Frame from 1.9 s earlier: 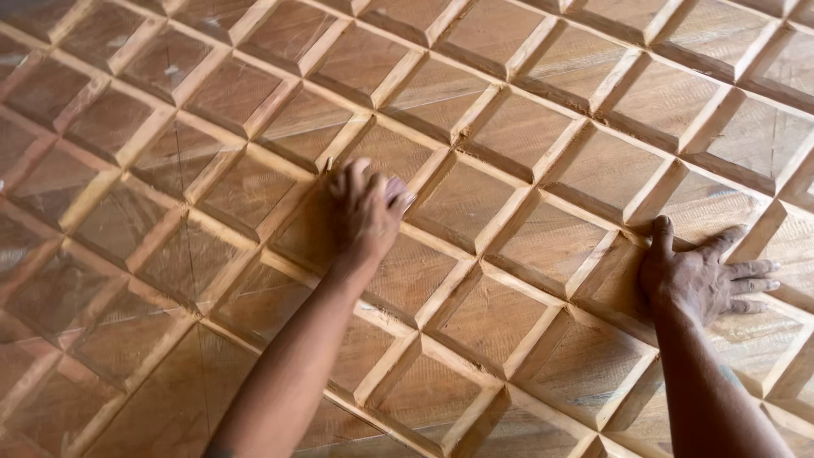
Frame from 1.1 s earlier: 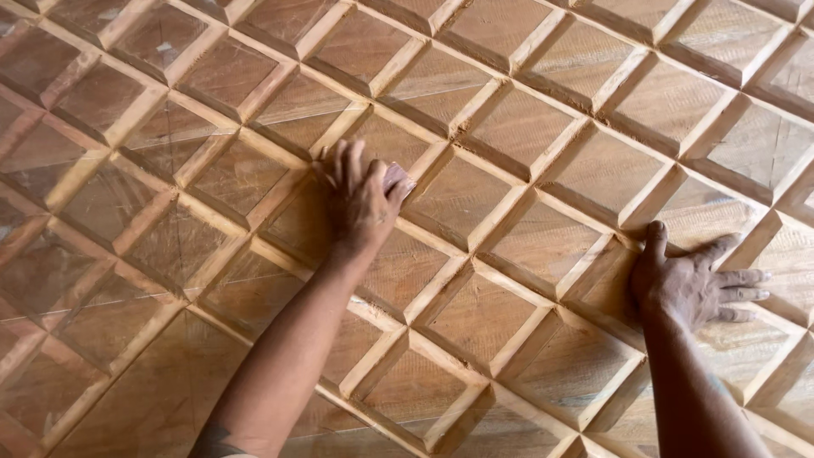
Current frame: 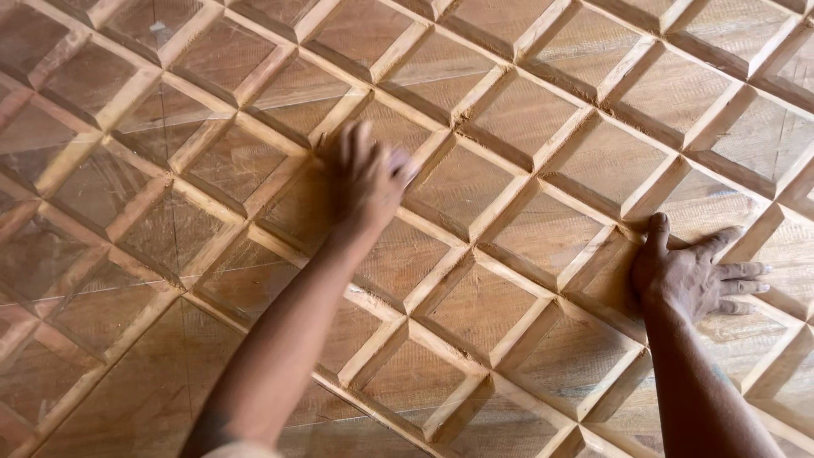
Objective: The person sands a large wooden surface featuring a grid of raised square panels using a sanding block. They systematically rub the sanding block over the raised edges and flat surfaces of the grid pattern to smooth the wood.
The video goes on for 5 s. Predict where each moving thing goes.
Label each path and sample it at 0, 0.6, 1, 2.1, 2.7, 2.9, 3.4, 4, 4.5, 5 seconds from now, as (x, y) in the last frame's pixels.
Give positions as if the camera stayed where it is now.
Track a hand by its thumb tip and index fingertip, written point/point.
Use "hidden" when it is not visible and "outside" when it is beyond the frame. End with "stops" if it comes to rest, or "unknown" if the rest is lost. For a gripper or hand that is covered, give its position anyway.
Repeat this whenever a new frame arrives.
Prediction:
folded reddish-purple sandpaper: (401, 164) (400, 157) (419, 126) (448, 172) (459, 133) (514, 76) (437, 327) (456, 262) (457, 263) (480, 231)
left hand: (411, 163)/(388, 155) (418, 158)/(387, 158) (423, 112)/(394, 112) (440, 180)/(444, 179) (450, 150)/(456, 142) (511, 86)/(514, 86) (438, 338)/(437, 321) (457, 269)/(443, 262) (460, 266)/(439, 266) (479, 235)/(461, 235)
right hand: (657, 217)/(744, 235) (650, 221)/(738, 238) (644, 223)/(733, 239) (651, 228)/(740, 239) (666, 206)/(759, 209) (674, 216)/(765, 225) (733, 244)/(802, 259) (747, 238)/(798, 254) (746, 245)/(786, 263) (741, 245)/(769, 261)

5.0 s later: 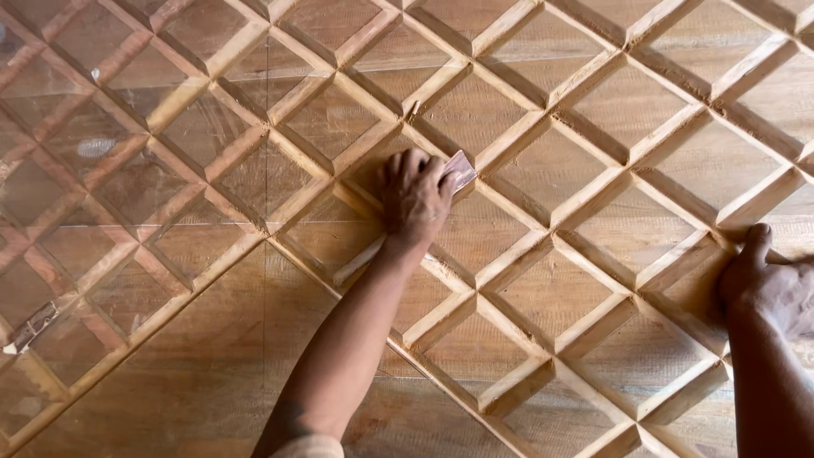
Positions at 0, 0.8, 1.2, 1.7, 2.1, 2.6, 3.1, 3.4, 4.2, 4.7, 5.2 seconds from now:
folded reddish-purple sandpaper: (458, 169) (418, 190) (412, 182) (435, 173) (452, 172) (345, 130) (406, 63) (388, 97) (376, 110) (403, 86) (386, 89)
left hand: (456, 174)/(438, 171) (438, 196)/(413, 191) (433, 186)/(405, 185) (450, 180)/(421, 177) (464, 180)/(438, 172) (352, 138)/(326, 118) (413, 83)/(390, 73) (393, 100)/(381, 87) (388, 108)/(378, 94) (397, 99)/(389, 86) (395, 105)/(375, 90)

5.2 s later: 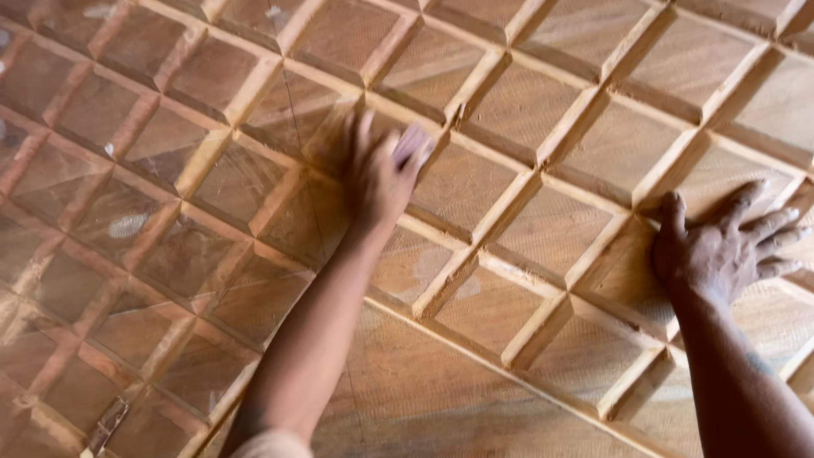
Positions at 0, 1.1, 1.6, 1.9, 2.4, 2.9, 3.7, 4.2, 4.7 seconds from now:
folded reddish-purple sandpaper: (410, 145) (439, 119) (393, 173) (423, 128) (404, 171) (429, 134) (458, 173) (491, 134) (502, 98)
left hand: (421, 159)/(398, 148) (450, 130)/(414, 134) (418, 168)/(389, 170) (437, 137)/(400, 143) (429, 163)/(397, 153) (442, 136)/(410, 140) (451, 183)/(452, 172) (467, 160)/(475, 149) (488, 107)/(497, 106)
right hand: (669, 196)/(765, 184) (679, 208)/(775, 200) (672, 205)/(770, 192) (676, 196)/(775, 185) (685, 199)/(788, 185) (685, 195)/(783, 184) (689, 195)/(788, 180) (697, 189)/(799, 175) (693, 177)/(791, 159)

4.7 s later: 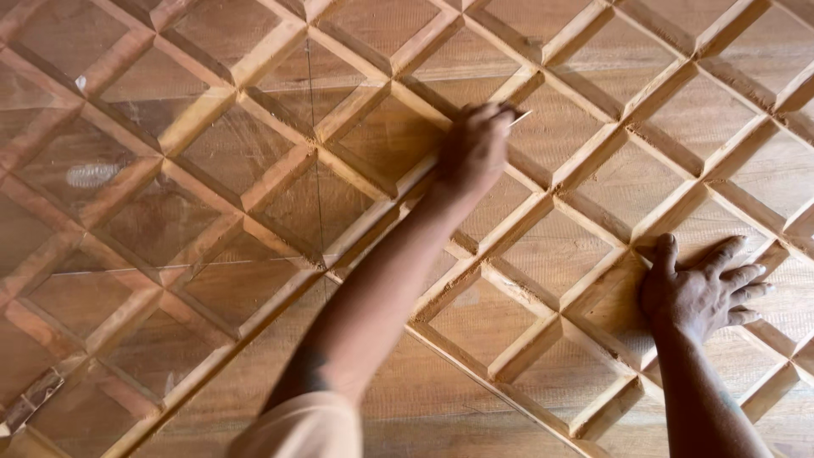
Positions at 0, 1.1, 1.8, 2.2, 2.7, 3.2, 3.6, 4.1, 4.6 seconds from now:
folded reddish-purple sandpaper: (511, 114) outside outside outside outside outside outside (555, 396) (390, 244)
left hand: (495, 120)/(503, 121) outside outside outside outside outside outside (233, 416)/(168, 425) (242, 395)/(181, 424)
right hand: (661, 237)/(743, 241) (594, 352)/(653, 316) outside outside outside outside outside (553, 402)/(577, 404) (378, 240)/(410, 240)

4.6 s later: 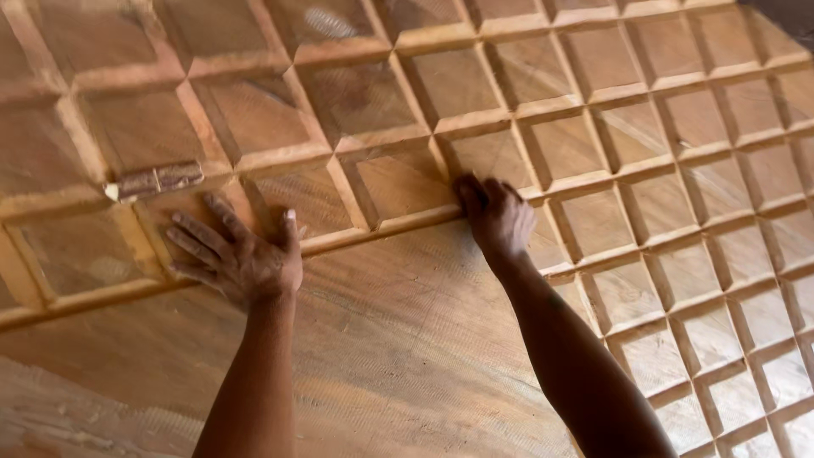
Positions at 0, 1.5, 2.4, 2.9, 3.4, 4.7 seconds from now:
folded reddish-purple sandpaper: (468, 192) (468, 160) (448, 101) (464, 147) (465, 123) (479, 109)
left hand: (293, 210)/(207, 195) (301, 192)/(221, 170) (305, 193)/(225, 172) (302, 192)/(221, 170) (307, 209)/(228, 183) (313, 201)/(233, 178)
right hand: (465, 183)/(481, 199) (462, 136)/(483, 155) (452, 99)/(472, 120) (456, 123)/(478, 146) (460, 101)/(481, 127) (481, 106)/(490, 119)

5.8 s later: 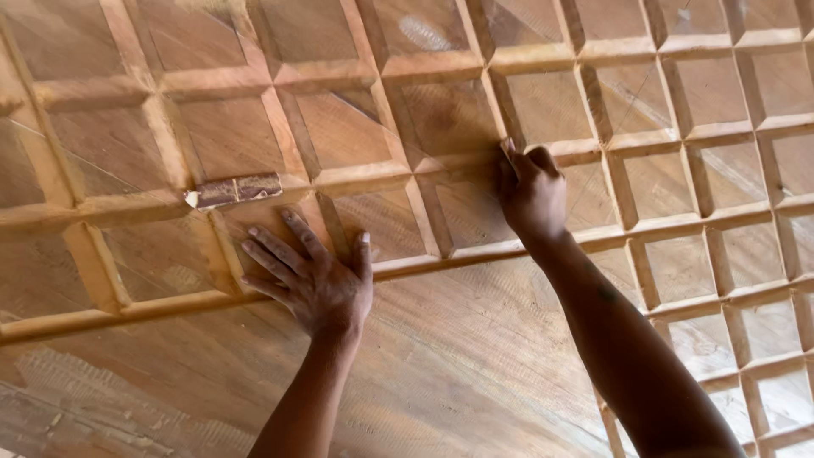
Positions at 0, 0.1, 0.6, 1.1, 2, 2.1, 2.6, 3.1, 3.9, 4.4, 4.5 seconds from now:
folded reddish-purple sandpaper: (510, 155) (497, 115) (481, 69) (503, 131) (503, 110) (488, 67) (501, 142) (516, 219) (502, 196) (513, 203) (511, 200)
left hand: (365, 235)/(284, 211) (367, 235)/(286, 211) (367, 234)/(287, 210) (369, 238)/(289, 211) (367, 231)/(285, 206) (367, 232)/(286, 207) (360, 233)/(277, 207) (355, 243)/(270, 221) (343, 245)/(264, 231) (349, 248)/(282, 229) (349, 244)/(276, 224)
right hand: (499, 146)/(498, 130) (491, 113)/(493, 108) (479, 75)/(487, 79) (499, 122)/(497, 117) (498, 107)/(497, 101) (488, 83)/(492, 89) (494, 142)/(497, 133) (508, 209)/(508, 194) (500, 191)/(508, 211) (513, 199)/(515, 209) (513, 198)/(514, 212)

